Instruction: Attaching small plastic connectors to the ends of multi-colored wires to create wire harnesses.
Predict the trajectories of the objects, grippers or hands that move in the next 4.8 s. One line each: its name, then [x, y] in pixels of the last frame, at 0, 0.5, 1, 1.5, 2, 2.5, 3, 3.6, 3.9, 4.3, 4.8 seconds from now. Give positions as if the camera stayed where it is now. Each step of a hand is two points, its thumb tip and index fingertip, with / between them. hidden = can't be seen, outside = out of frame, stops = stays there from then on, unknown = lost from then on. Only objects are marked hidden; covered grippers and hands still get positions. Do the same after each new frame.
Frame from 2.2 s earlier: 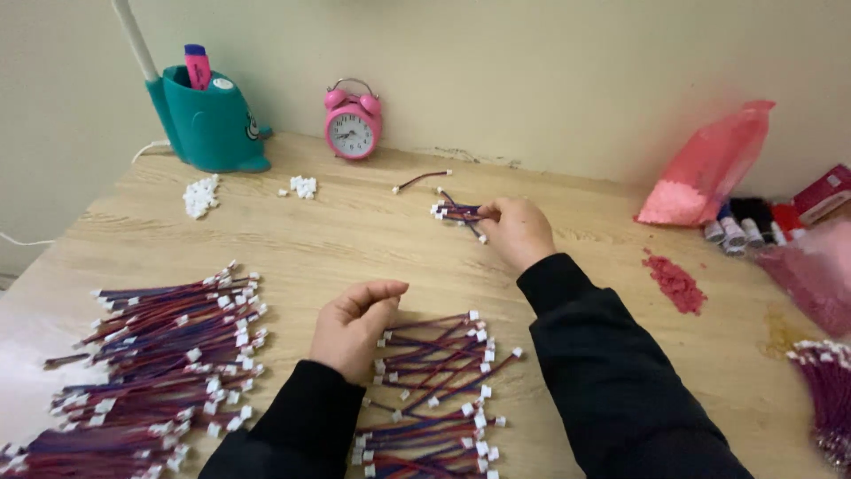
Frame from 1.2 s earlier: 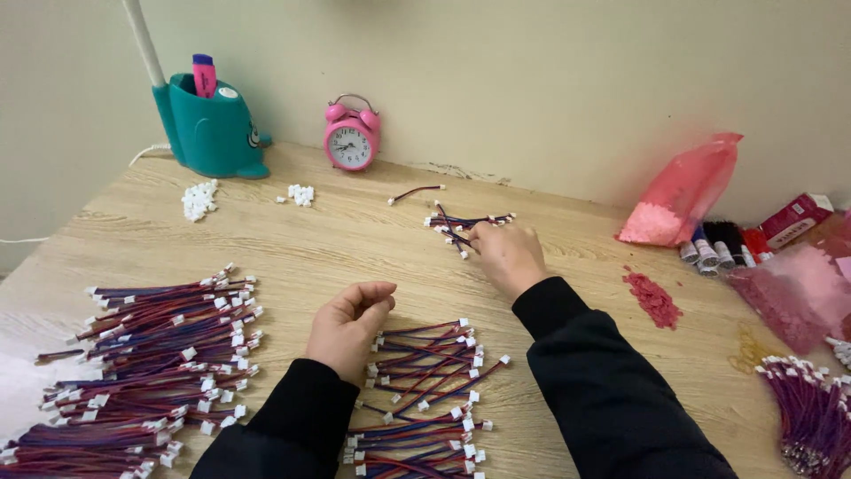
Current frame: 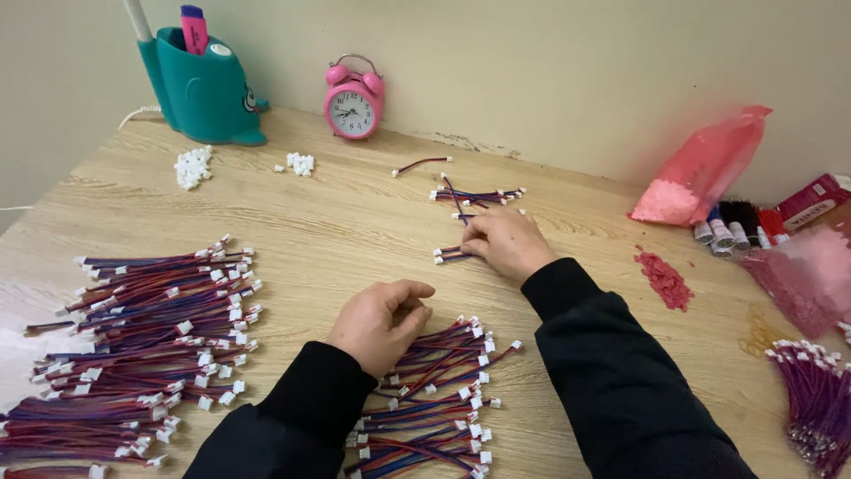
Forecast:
red and blue wire with white connectors: [463, 250] [453, 240] [432, 296] [445, 289] [447, 293] [447, 293] [446, 294] [420, 278] [405, 277] [407, 277] [429, 284]
red and blue wire with white connectors: [463, 257] [493, 273] stops
left hand: [424, 314]/[432, 294] [402, 274]/[393, 250] [392, 279]/[396, 279] [393, 278]/[394, 270] [396, 282]/[399, 275] [400, 282]/[400, 269] [401, 284]/[401, 271] [393, 277]/[395, 264] [388, 272]/[391, 262] [391, 275]/[385, 260] [390, 276]/[382, 263]
right hand: [464, 245]/[467, 243] [462, 244]/[465, 239] [451, 307]/[451, 301] [604, 357]/[603, 354] [579, 353]/[588, 362] [567, 336]/[569, 334] [540, 325]/[544, 328] [432, 281]/[425, 266] [410, 287]/[404, 266] [412, 282]/[404, 271] [403, 284]/[400, 264]

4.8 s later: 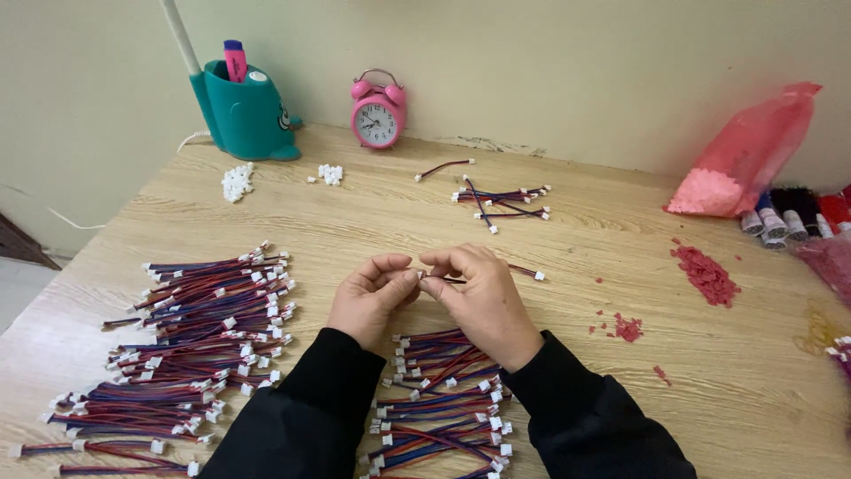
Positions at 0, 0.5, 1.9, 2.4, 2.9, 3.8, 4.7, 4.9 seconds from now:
red and blue wire with white connectors: [449, 279] [443, 280] [439, 317] stops
red and blue wire with white connectors: [516, 267] [516, 267] [476, 256] [445, 288] [461, 280] [434, 277] [428, 278] [446, 280]
right hand: [422, 279]/[418, 260] [417, 277]/[412, 273] [472, 259]/[480, 257] [451, 297]/[463, 289] [610, 338]/[617, 336] [452, 267]/[437, 269] [433, 285]/[428, 273] [431, 280]/[419, 268]

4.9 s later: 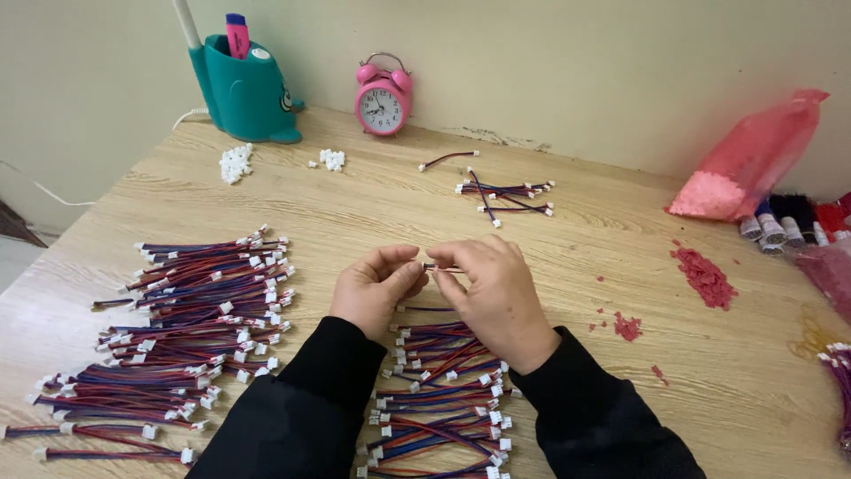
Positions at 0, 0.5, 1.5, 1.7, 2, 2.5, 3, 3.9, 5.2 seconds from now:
red and blue wire with white connectors: [449, 270] [454, 273] [450, 277] [443, 277] [444, 277] [450, 292] stops
red and blue wire with white connectors: [483, 196] [483, 196] [483, 196] [483, 196] [483, 196] [479, 192] [460, 276] [451, 264] [454, 270]
right hand: [437, 269]/[425, 256] [436, 270]/[425, 252] [438, 273]/[426, 265] [437, 276]/[425, 267] [438, 272]/[426, 265] [491, 217]/[499, 220] [505, 312]/[507, 303] [628, 339]/[619, 326] [592, 280]/[584, 273]

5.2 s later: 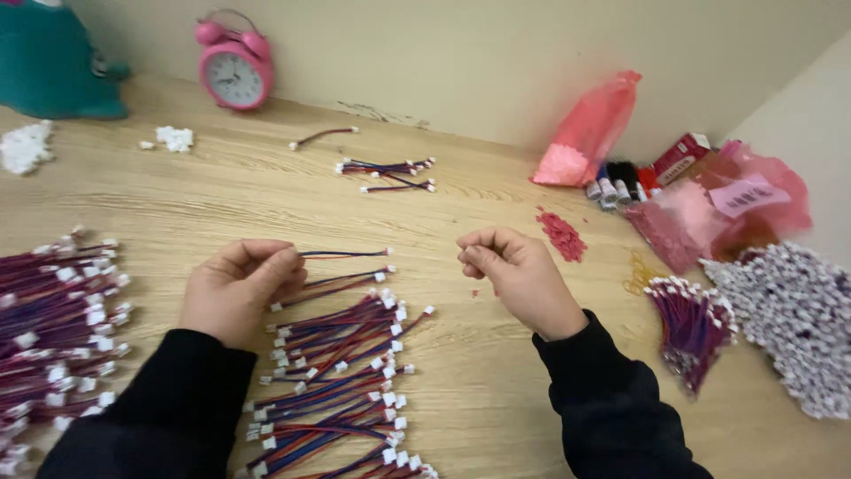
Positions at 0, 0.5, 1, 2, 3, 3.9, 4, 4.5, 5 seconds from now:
red and blue wire with white connectors: [342, 254] [338, 252] [344, 253] [342, 255] [313, 255] [309, 252] [306, 249] [295, 245] [314, 250]
left hand: [294, 255]/[289, 249] [298, 254]/[295, 248] [297, 254]/[294, 248] [304, 255]/[297, 249] [306, 255]/[301, 250] [295, 253]/[293, 248] [290, 249]/[289, 247] [275, 244]/[275, 238] [284, 253]/[274, 234]
right hand: [469, 248]/[463, 243] [387, 244]/[378, 234] [394, 246]/[384, 229] [403, 232]/[392, 220] [326, 227]/[323, 217] [321, 231]/[312, 223] [315, 231]/[310, 220] [307, 247]/[303, 229] [293, 255]/[289, 250]

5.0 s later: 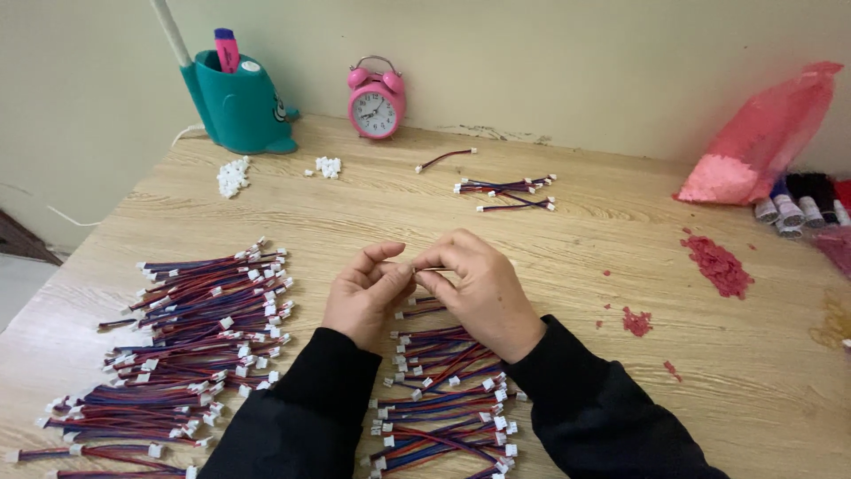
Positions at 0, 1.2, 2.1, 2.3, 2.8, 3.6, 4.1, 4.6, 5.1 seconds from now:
red and blue wire with white connectors: [433, 269] [432, 273] [451, 300] stops
red and blue wire with white connectors: [515, 206] [515, 206] [495, 207] [443, 260] [449, 279] stops
left hand: [406, 269]/[398, 251] [412, 268]/[409, 246] [420, 269]/[420, 251] [421, 265]/[417, 250] [397, 265]/[399, 270] [401, 266]/[400, 265] [403, 268]/[403, 273] stops
right hand: [416, 274]/[413, 269] [416, 277]/[409, 268] [485, 210]/[488, 204] [421, 258]/[428, 257] [617, 293]/[617, 292] [612, 280]/[617, 280] [638, 274]/[639, 275] [669, 300]/[659, 293] [597, 326]/[601, 323]

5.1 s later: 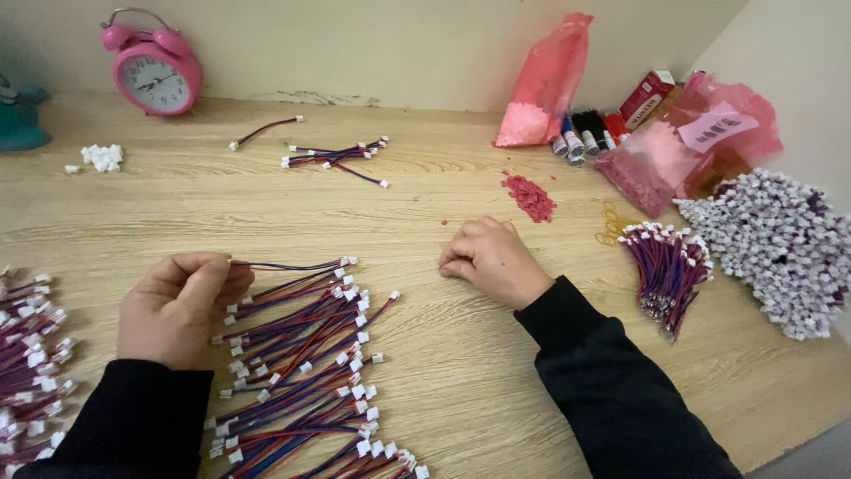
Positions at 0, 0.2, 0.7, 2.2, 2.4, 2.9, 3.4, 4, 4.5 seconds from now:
red and blue wire with white connectors: [287, 266] [288, 267] [286, 270] [256, 260] [261, 263] [262, 260] [260, 260] [294, 270] [294, 270]
left hand: [221, 261]/[224, 264] [224, 260]/[225, 268] [235, 258]/[236, 244] [228, 263]/[216, 243] [233, 265]/[222, 244] [232, 265]/[221, 244] [231, 267]/[219, 243] [247, 277]/[252, 262] [257, 275]/[264, 259]
right hand: [441, 271]/[443, 268] [437, 266]/[442, 267] [314, 249]/[302, 231] [218, 266]/[215, 261] [218, 268]/[214, 267] [224, 263]/[215, 260] [238, 265]/[227, 262] [336, 173]/[334, 164] [318, 159]/[321, 159]

